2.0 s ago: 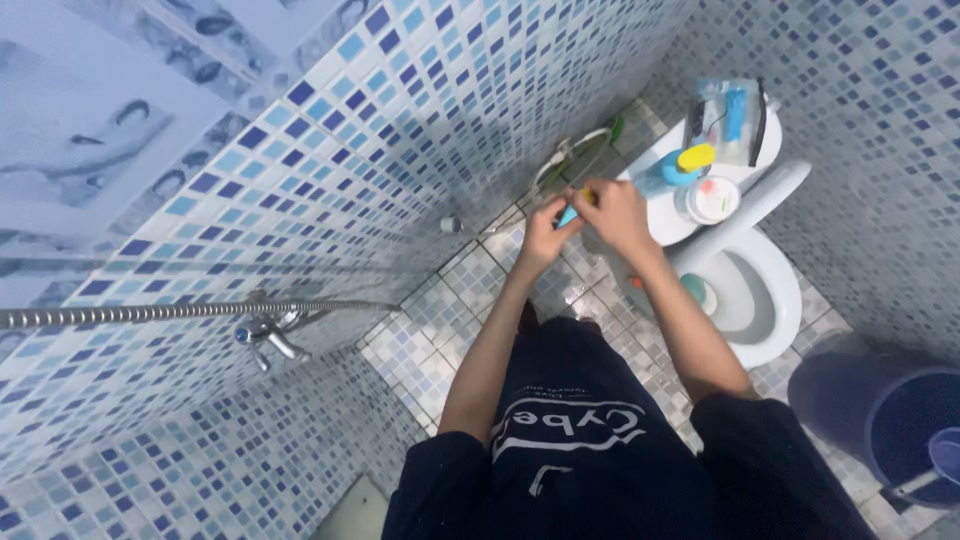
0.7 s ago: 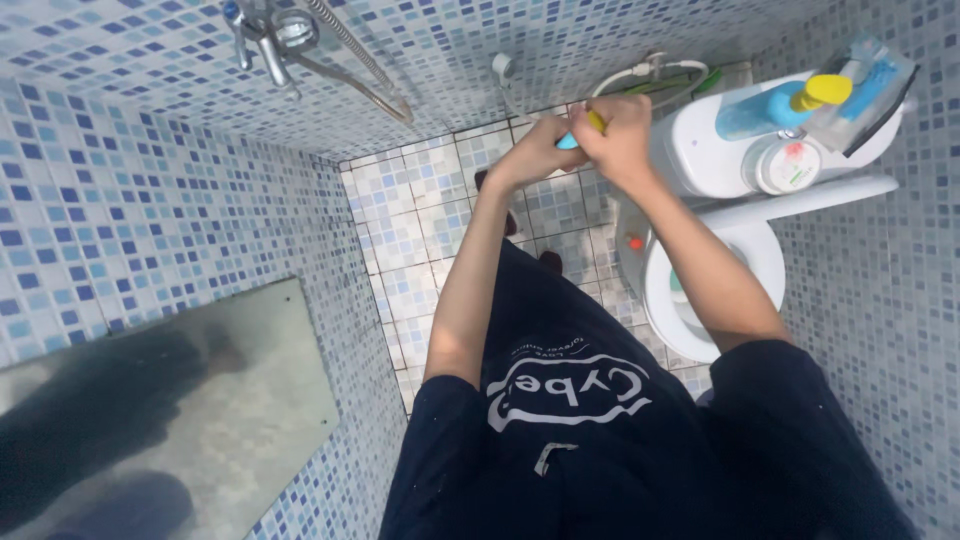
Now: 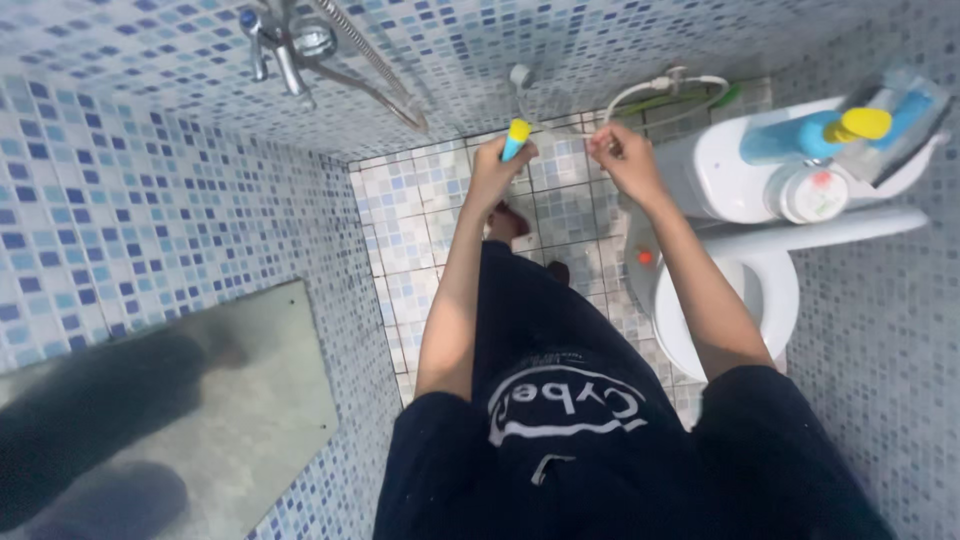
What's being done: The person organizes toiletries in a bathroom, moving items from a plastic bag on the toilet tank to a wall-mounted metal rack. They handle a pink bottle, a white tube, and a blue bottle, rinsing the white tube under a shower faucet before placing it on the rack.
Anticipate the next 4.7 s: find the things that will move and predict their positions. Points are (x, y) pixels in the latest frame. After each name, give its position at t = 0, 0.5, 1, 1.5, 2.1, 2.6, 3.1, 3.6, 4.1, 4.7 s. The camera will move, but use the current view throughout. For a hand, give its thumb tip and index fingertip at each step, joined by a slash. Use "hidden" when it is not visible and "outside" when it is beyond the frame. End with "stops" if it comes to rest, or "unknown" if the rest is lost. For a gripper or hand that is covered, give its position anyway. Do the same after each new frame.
small blue tube: (511, 148) (450, 193) (467, 186) (482, 179) (495, 180) (497, 183) (526, 163) (629, 100) (669, 39) (787, 165)
small yellow cap: (519, 131) (457, 181) (470, 178) (486, 173) (499, 174) (502, 177) (534, 157) (592, 114) (709, 26) (842, 172)
left hand: (533, 151)/(533, 153) (467, 189)/(465, 190) (481, 182)/(483, 182) (497, 175)/(496, 176) (509, 177)/(507, 179) (511, 179)/(508, 182) (541, 162)/(535, 155) (638, 109)/(640, 95) (679, 74)/(675, 74) (793, 197)/(780, 195)
right hand: (591, 147)/(596, 146) (562, 184)/(547, 161) (585, 165)/(583, 160) (565, 167)/(564, 159) (588, 211)/(584, 202) (595, 221)/(591, 215) (582, 158)/(583, 155) (648, 57)/(651, 89) outside (867, 168)/(894, 148)

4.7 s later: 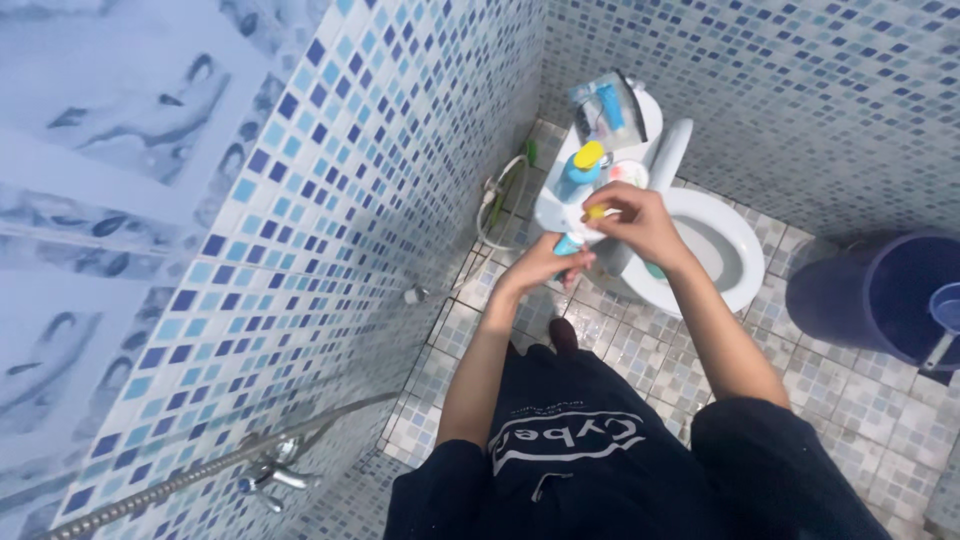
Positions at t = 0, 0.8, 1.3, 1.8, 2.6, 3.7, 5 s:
small blue tube: (567, 246) (572, 218) (565, 179) (570, 162) stops
small yellow cap: (595, 213) (618, 184) (628, 171) stops
left hand: (589, 256)/(584, 258) (584, 217)/(578, 207) (578, 178)/(566, 162) (578, 166)/(564, 139) stops
right hand: (592, 228)/(589, 211) (637, 176)/(625, 165) (583, 132)/(589, 121) (577, 135)/(571, 140) stops

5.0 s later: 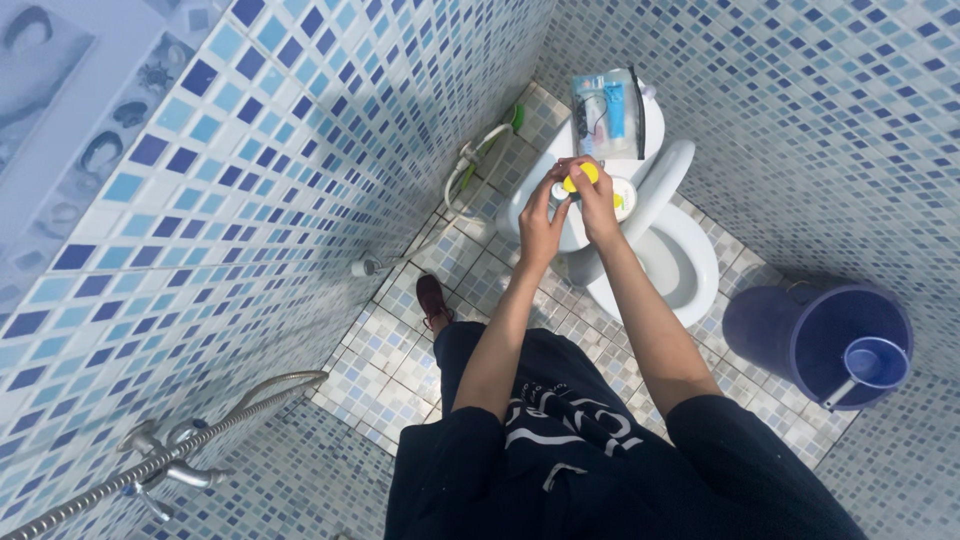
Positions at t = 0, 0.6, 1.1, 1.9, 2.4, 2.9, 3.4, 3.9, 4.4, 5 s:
small blue tube: (558, 197) (557, 197) (556, 196) (555, 197) (556, 198) (556, 199) (544, 207) (544, 224) (595, 261) (595, 276)
left hand: (568, 200)/(555, 171) (564, 200)/(555, 172) (563, 199)/(552, 173) (561, 201)/(553, 174) (564, 200)/(555, 175) (562, 199)/(553, 176) (554, 208)/(543, 187) (554, 228)/(544, 203) (606, 266)/(596, 235) (603, 283)/(599, 252)
right hand: (573, 168)/(563, 173) (571, 168)/(563, 174) (571, 168)/(561, 175) (574, 171)/(562, 177) (575, 170)/(563, 175) (574, 169)/(562, 175) (595, 170)/(588, 152) (592, 233)/(599, 207) (599, 300)/(612, 254) (673, 332)/(649, 280)

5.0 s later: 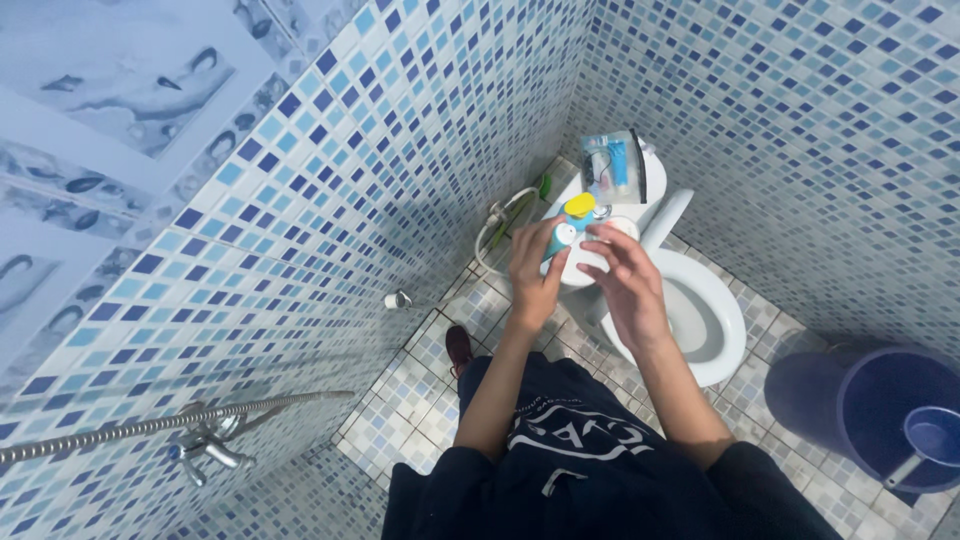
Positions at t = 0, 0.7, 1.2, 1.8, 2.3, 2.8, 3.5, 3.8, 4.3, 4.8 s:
small blue tube: (559, 240) (565, 265) (563, 266) (562, 266) (559, 266) (548, 257) (562, 265) (558, 267) stops
left hand: (567, 248)/(560, 218) (580, 269)/(571, 243) (577, 268)/(567, 243) (582, 270)/(571, 242) (576, 270)/(565, 238) (563, 261)/(551, 231) (578, 270)/(569, 246) (575, 272)/(567, 247) stops
right hand: (614, 271)/(598, 236) (578, 300)/(585, 243) (568, 300)/(578, 248) (602, 301)/(589, 245) (591, 306)/(580, 250) (620, 294)/(592, 253) (590, 311)/(579, 247) (579, 311)/(574, 250) (629, 293)/(599, 248) (611, 311)/(583, 253)

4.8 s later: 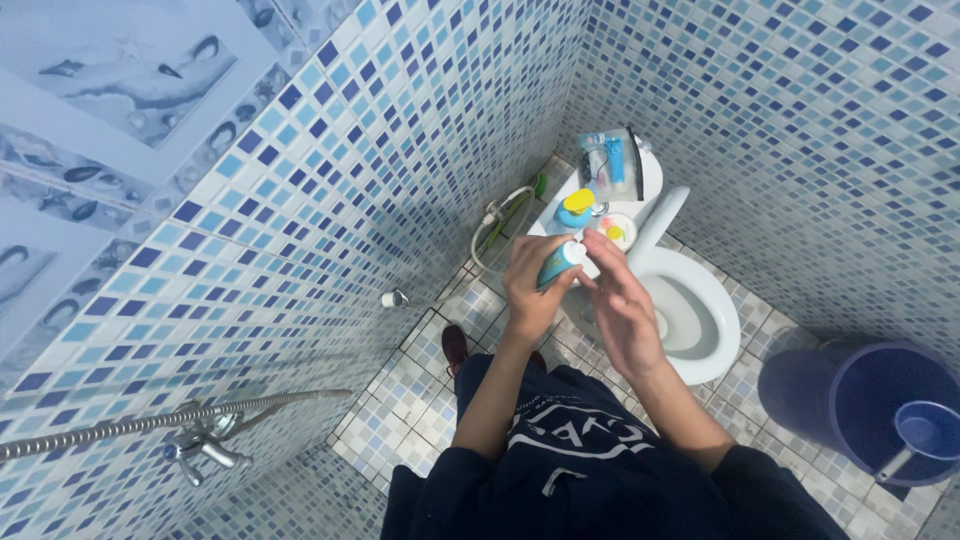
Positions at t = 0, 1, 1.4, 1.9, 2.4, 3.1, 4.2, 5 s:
left hand: (580, 268)/(567, 237) (566, 255)/(552, 230) (576, 264)/(569, 239) (582, 267)/(572, 241) (581, 265)/(570, 240) (579, 265)/(564, 236) (572, 263)/(565, 232) (577, 276)/(569, 249)
right hand: (617, 299)/(588, 243) (626, 278)/(599, 237) (595, 299)/(587, 239) (579, 303)/(583, 236) (568, 300)/(578, 245) (623, 292)/(597, 238) (607, 296)/(588, 250) (647, 285)/(579, 247)

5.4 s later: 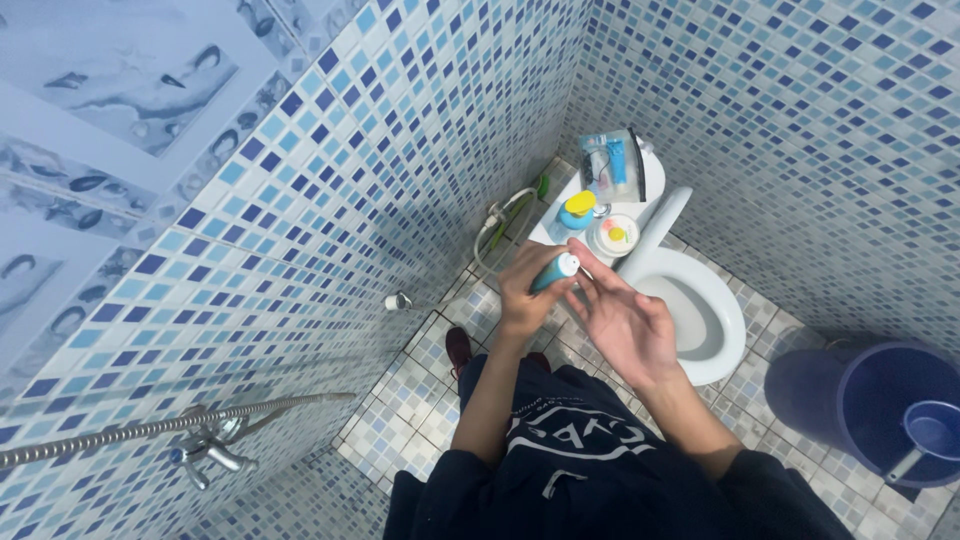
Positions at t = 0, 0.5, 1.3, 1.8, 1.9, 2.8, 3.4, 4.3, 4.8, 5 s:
right hand: (643, 297)/(573, 252) (596, 311)/(594, 241) (562, 308)/(575, 249) (591, 300)/(591, 259) (622, 289)/(601, 250) (628, 289)/(594, 248) (623, 296)/(599, 239) (567, 300)/(581, 247) (582, 300)/(588, 257) (609, 289)/(603, 246)

